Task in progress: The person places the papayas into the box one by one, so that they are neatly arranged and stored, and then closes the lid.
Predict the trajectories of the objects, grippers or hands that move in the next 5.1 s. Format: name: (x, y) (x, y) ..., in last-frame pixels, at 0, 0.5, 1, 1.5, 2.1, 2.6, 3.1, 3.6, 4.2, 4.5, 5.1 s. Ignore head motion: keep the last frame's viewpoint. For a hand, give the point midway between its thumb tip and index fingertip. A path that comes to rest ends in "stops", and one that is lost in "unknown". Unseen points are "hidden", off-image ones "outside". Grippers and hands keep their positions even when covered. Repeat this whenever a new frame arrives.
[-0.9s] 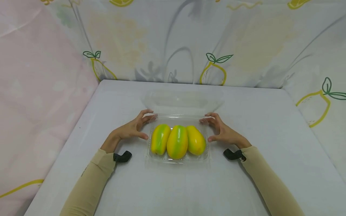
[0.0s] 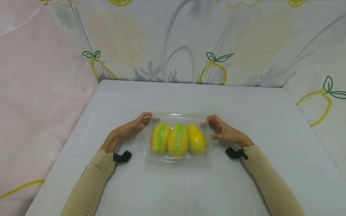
left hand: (147, 123) (147, 127) (147, 127) (147, 128) (145, 133) (146, 134) (145, 137) (146, 138) (145, 141) (146, 145) (148, 138)
right hand: (205, 130) (206, 132) (206, 132) (206, 132) (208, 137) (209, 141) (209, 144) (208, 145) (208, 148) (207, 152) (207, 145)

